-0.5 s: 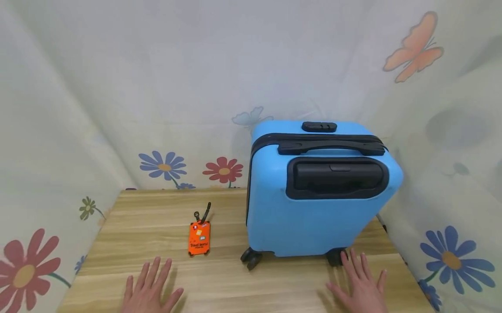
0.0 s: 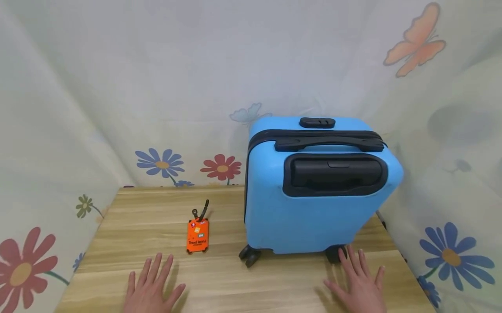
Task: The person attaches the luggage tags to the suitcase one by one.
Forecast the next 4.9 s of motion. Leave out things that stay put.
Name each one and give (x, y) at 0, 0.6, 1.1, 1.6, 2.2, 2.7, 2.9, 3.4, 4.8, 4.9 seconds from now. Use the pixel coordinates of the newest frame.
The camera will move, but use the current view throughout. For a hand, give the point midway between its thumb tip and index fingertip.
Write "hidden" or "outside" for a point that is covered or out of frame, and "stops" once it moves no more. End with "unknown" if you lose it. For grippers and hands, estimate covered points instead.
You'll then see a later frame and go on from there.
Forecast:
orange luggage tag with black strap: (198, 236) (198, 236) (198, 236) (198, 236) (199, 233) (199, 232) (198, 231) (196, 229) (195, 202) (197, 201)
left hand: (178, 267) (185, 255) (196, 232) (198, 223) (197, 225) (195, 228) (193, 227) (191, 224) (194, 195) (197, 194)
right hand: (325, 261) (339, 253) (365, 220) (369, 179) (351, 153) stops

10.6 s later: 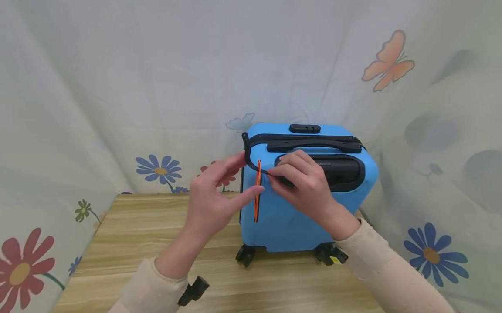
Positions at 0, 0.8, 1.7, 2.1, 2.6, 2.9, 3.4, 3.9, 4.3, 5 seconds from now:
orange luggage tag with black strap: (257, 190) (247, 186) (257, 187) (260, 191) (257, 194) (257, 193) (255, 187) (254, 185) (262, 188) (279, 194)
left hand: (250, 169) (246, 170) (247, 166) (251, 166) (251, 163) (249, 160) (248, 157) (248, 155) (254, 155) (269, 152)
right hand: (264, 174) (263, 174) (268, 171) (270, 166) (265, 171) (265, 171) (267, 171) (267, 173) (273, 172) (290, 170)

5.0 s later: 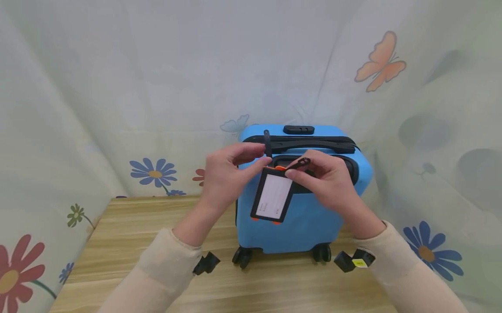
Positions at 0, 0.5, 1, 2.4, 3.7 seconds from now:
orange luggage tag with black strap: (273, 196) (300, 196) (309, 197) (316, 195) (301, 185)
left hand: (262, 154) (276, 148) (292, 147) stops
right hand: (283, 172) (307, 171) (316, 172) (321, 173) (308, 169)

